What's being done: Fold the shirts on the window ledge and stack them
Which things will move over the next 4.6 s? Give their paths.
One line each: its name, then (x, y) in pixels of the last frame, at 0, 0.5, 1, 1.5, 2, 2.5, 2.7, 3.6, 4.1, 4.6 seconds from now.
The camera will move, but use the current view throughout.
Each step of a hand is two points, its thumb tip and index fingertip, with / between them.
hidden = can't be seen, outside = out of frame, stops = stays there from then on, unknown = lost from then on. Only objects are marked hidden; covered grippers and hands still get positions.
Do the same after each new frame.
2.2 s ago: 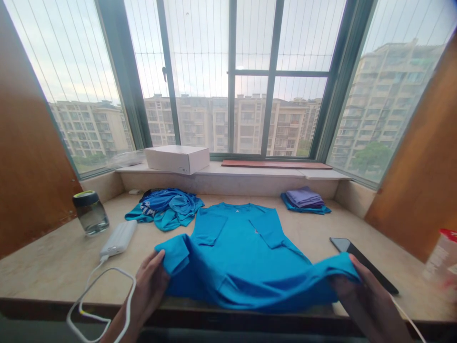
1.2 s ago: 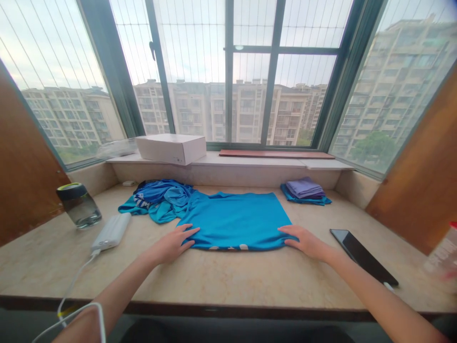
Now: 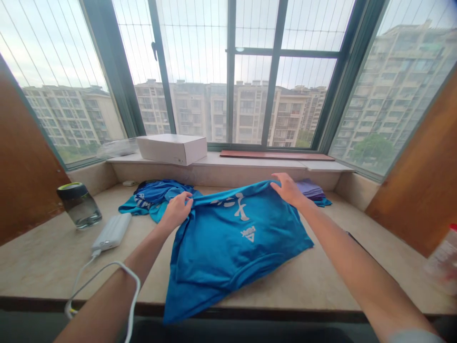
turquoise T-shirt with white print: (232, 243) (228, 238) (248, 246) (252, 247) (251, 255) (251, 252) (252, 253) (248, 241) (246, 232) (241, 231)
left hand: (193, 201)/(194, 197) (203, 230)/(204, 223) (232, 270)/(231, 257) (214, 302)/(221, 264) (195, 301)/(220, 291) (199, 292)/(213, 288) (203, 285)/(213, 279) (221, 217)/(220, 211) (225, 213)/(227, 207) (227, 220)/(227, 215)
right hand: (273, 185)/(270, 180) (246, 237)/(246, 229) (259, 236)/(257, 228) (288, 317)/(277, 272) (305, 319)/(285, 307) (305, 318)/(285, 307) (306, 316)/(288, 304) (273, 228)/(272, 213) (266, 216)/(265, 209) (260, 218)/(260, 210)

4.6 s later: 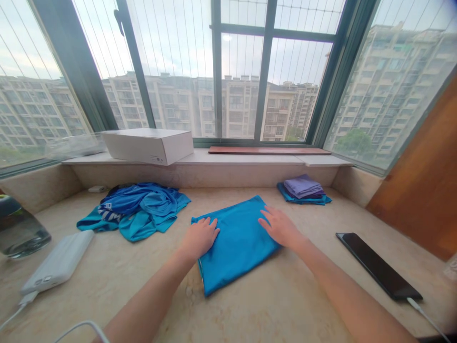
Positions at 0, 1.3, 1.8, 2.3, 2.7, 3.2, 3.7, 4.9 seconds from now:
turquoise T-shirt with white print: (236, 241) (244, 216) (248, 222) (246, 245) (248, 237) (242, 232) (246, 220) (249, 241)
left hand: (218, 229)/(218, 223) (238, 258)/(244, 238) (225, 227)/(227, 226) (225, 223)/(220, 208) (224, 222)/(223, 206) (226, 228)/(231, 225) (233, 242)/(237, 234) (230, 226)/(231, 219)
right hand: (257, 224)/(256, 214) (263, 229)/(258, 228) (273, 218)/(270, 227) (267, 233)/(264, 216) (271, 218)/(270, 206) (256, 243)/(248, 236) (261, 249)/(253, 236) (265, 217)/(261, 222)

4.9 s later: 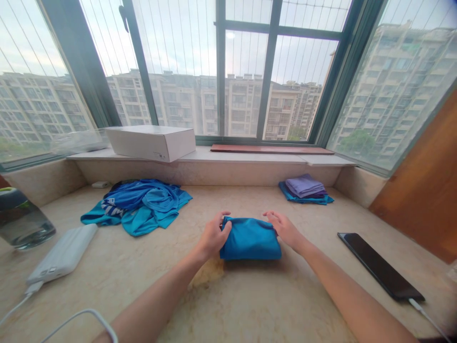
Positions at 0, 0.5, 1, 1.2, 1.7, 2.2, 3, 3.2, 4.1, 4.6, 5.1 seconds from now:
turquoise T-shirt with white print: (250, 239) (252, 235) (252, 230) (252, 229) (252, 231) (255, 242) (257, 253) (253, 256) (304, 176) (308, 182) (306, 182)
left hand: (231, 224)/(232, 217) (236, 219)/(237, 207) (250, 240)/(250, 225) (249, 244)/(250, 225) (249, 227)/(247, 227) (255, 232)/(252, 224) (249, 226)/(246, 225) (243, 221)/(240, 225) (233, 219)/(234, 233) (235, 223)/(236, 240) (233, 224)/(235, 240)
right hand: (266, 216)/(263, 220) (263, 219)/(260, 212) (261, 240)/(254, 226) (259, 248)/(250, 228) (272, 219)/(258, 203) (263, 222)/(254, 210) (264, 219)/(262, 225) (258, 221)/(253, 218) (308, 173)/(312, 176) (291, 180)/(296, 176) (289, 177)/(291, 178)

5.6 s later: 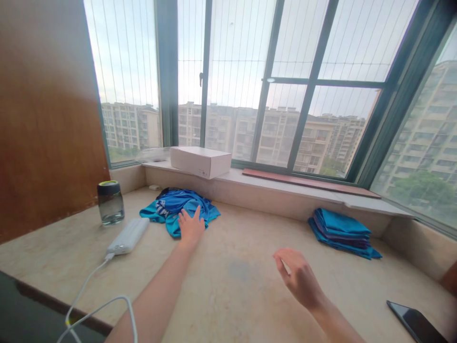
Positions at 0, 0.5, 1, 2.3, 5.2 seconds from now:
blue Yantai Marathon T-shirt: (180, 201) (188, 201) (230, 237) (281, 274) (247, 252)
left hand: (215, 215)/(210, 208) (222, 214)/(225, 206) (275, 299)/(301, 298) (268, 285)/(282, 250) (221, 188)/(219, 181)
right hand: (279, 259)/(273, 259) (279, 265)/(274, 265) (289, 259)/(280, 253) (291, 256)/(285, 243) (310, 195)/(305, 191)

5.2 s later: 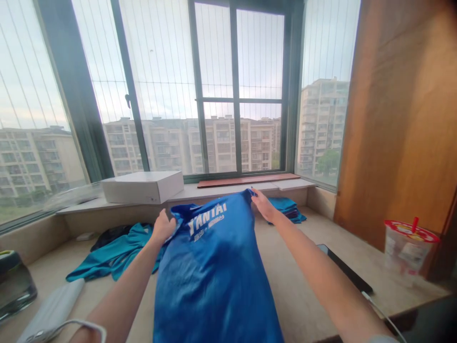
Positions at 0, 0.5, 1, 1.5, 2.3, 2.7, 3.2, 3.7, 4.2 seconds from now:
blue Yantai Marathon T-shirt: (213, 267) (237, 285) (223, 296) (224, 287) (226, 297) (226, 295) (224, 291) (227, 289) (225, 287)
left hand: (173, 215)/(170, 208) (211, 263)/(205, 250) (196, 268)/(196, 261) (206, 250)/(204, 244) (205, 249)/(202, 243) (197, 247)/(194, 245) (196, 245)/(193, 246) (196, 247)/(190, 241) (210, 246)/(209, 238)
right hand: (248, 197)/(246, 194) (252, 295)/(245, 274) unknown

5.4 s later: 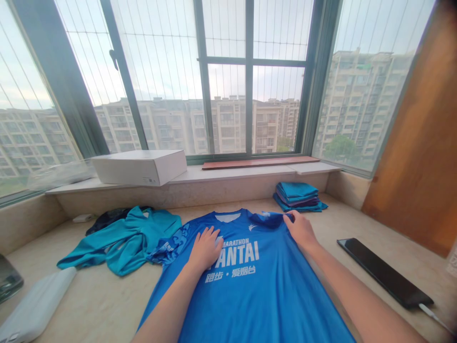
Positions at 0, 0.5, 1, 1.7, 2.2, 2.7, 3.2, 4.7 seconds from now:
blue Yantai Marathon T-shirt: (236, 282) (236, 281) (236, 281) (230, 286) (233, 285) (231, 284) (233, 284) (239, 291)
right hand: (284, 217)/(283, 217) (288, 213)/(285, 210) (259, 243)/(256, 232) (253, 241)/(253, 228) (255, 239)/(255, 226) unknown

